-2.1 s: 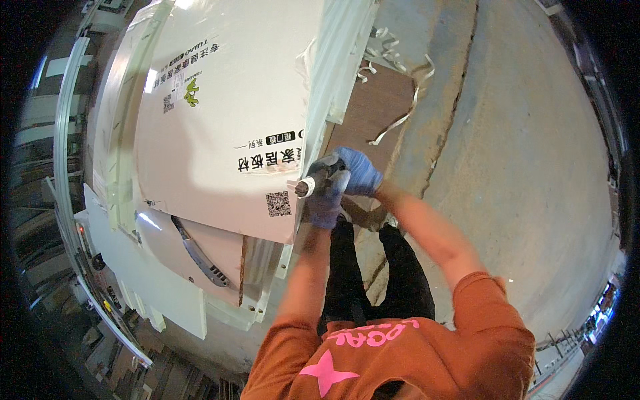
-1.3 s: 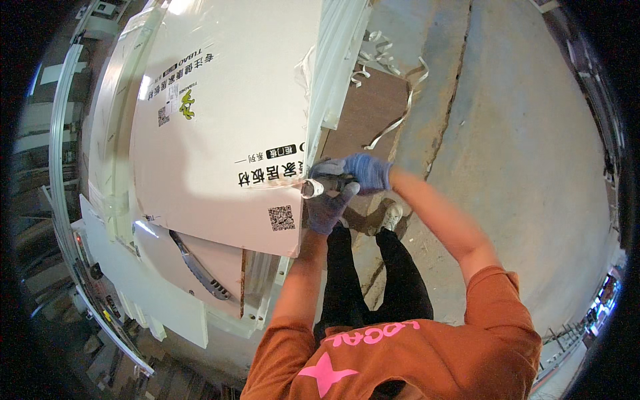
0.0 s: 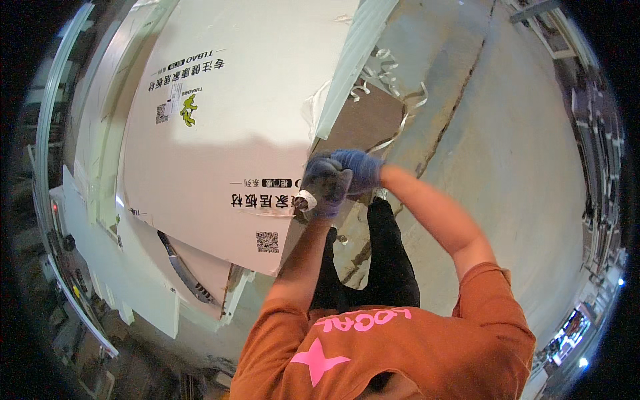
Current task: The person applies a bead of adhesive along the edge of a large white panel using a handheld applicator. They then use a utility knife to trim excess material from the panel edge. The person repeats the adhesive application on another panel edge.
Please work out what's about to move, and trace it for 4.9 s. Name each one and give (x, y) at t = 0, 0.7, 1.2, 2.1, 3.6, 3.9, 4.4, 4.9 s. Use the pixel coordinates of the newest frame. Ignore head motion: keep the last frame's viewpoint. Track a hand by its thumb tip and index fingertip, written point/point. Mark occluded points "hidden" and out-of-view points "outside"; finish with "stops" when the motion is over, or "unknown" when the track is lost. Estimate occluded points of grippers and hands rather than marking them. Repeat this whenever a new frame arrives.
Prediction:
dark rod-shaped hand tool wrapped with white strip: (316, 190) (309, 181) (315, 179) (319, 161) (325, 138) (324, 137) (325, 134) (330, 118)
large white panel with printed logos: (232, 122) (232, 120) (232, 116) (234, 111) (235, 106) (235, 102) (235, 102) (237, 93)
left hand: (349, 172)/(337, 170) (344, 156)/(338, 149) (338, 157)/(325, 148) (349, 130)/(337, 135) (355, 136)/(350, 126) (344, 124)/(341, 125) (351, 128)/(335, 122) (361, 115)/(354, 112)
right hand: (330, 186)/(317, 171) (335, 174)/(315, 163) (319, 167)/(317, 155) (333, 134)/(343, 118) (345, 157)/(318, 133) (339, 148)/(335, 115) (322, 152)/(322, 124) (349, 138)/(340, 111)

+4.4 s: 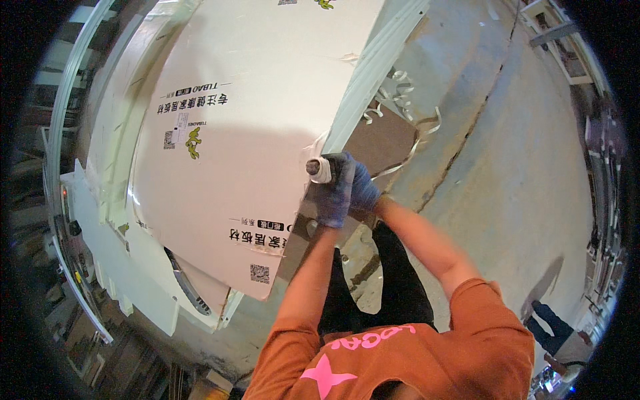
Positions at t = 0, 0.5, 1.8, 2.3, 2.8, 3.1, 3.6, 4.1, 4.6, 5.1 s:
dark rod-shaped hand tool wrapped with white strip: (325, 171) (332, 155) (368, 123) (343, 167) (338, 168) (340, 164) (348, 146) (347, 144) (353, 131) (352, 130)
large white panel with printed logos: (240, 134) (241, 126) (268, 107) (252, 124) (249, 130) (246, 126) (247, 115) (249, 109) (252, 107) (253, 104)
left hand: (351, 168)/(336, 160) (362, 155)/(355, 150) (393, 126)/(373, 137) (372, 168)/(368, 166) (353, 160)/(346, 156) (363, 155)/(351, 149) (371, 133)/(356, 131) (379, 145)/(370, 130) (377, 119)/(365, 122) (380, 124)/(364, 112)
right hand: (322, 187)/(323, 160) (350, 175)/(343, 146) (377, 157)/(370, 145) (363, 188)/(342, 176) (338, 176)/(339, 149) (347, 190)/(331, 161) (360, 153)/(360, 131) (358, 166)/(348, 139) (365, 149)/(369, 126) (354, 142)/(350, 122)

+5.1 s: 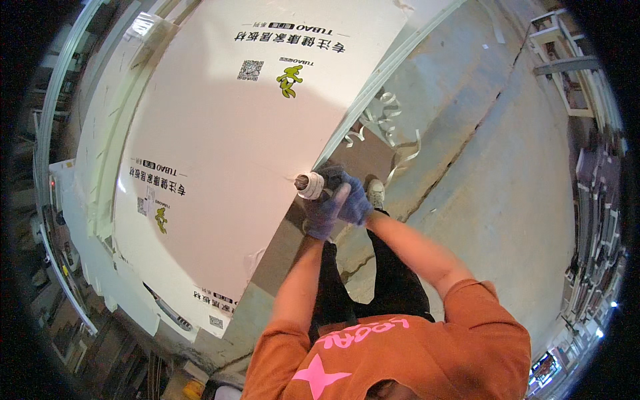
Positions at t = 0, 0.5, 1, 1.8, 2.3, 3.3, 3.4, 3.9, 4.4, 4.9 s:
dark rod-shaped hand tool wrapped with white strip: (320, 188) (328, 181) (330, 170) (327, 160) (341, 144) (354, 156) (350, 150) (352, 143) (350, 139) (367, 135)
left hand: (347, 187)/(335, 171) (352, 166)/(344, 170) (355, 170)/(355, 167) (354, 158)/(340, 152) (368, 139)/(364, 141) (384, 160)/(376, 155) (380, 151)/(367, 152) (382, 149)/(381, 144) (372, 135)/(368, 136) (397, 143)/(395, 140)
right hand: (322, 198)/(321, 178) (346, 197)/(342, 178) (351, 198)/(331, 171) (328, 185)/(326, 166) (360, 168)/(362, 147) (377, 193)/(354, 164) (362, 175)/(357, 156) (363, 178)/(353, 170) (360, 155)/(367, 134) (386, 185)/(364, 168)

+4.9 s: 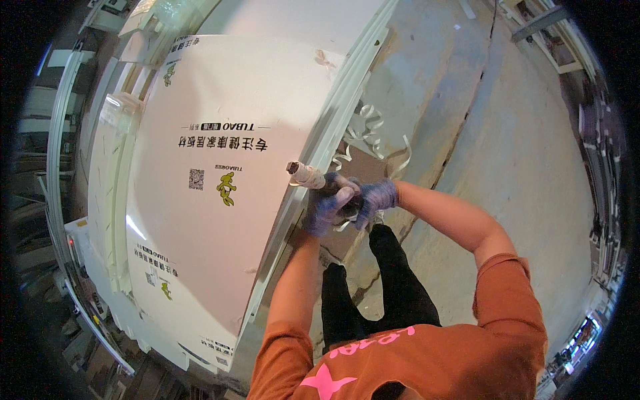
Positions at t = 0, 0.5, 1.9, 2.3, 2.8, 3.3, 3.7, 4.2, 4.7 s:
dark rod-shaped hand tool wrapped with white strip: (322, 184) (316, 169) (342, 159) (337, 158) (344, 146) (362, 176) (359, 158) (355, 162) (358, 145)
large white panel with printed logos: (196, 230) (198, 229) (202, 217) (203, 216) (202, 211) (209, 229) (207, 217) (206, 220) (211, 213)
left hand: (348, 191)/(347, 186) (339, 152)/(341, 158) (369, 157)/(367, 151) (357, 139)/(353, 136) (367, 152)/(356, 139) (379, 163)/(365, 156) (387, 149)/(368, 138) (372, 165)/(359, 151) (382, 151)/(378, 146)
right hand: (353, 227)/(331, 212) (337, 169)/(341, 156) (366, 185)/(338, 160) (348, 165)/(349, 136) (362, 188)/(340, 162) (358, 170)/(355, 161) (363, 154)/(363, 145) (347, 169)/(344, 152) (366, 174)/(350, 142)

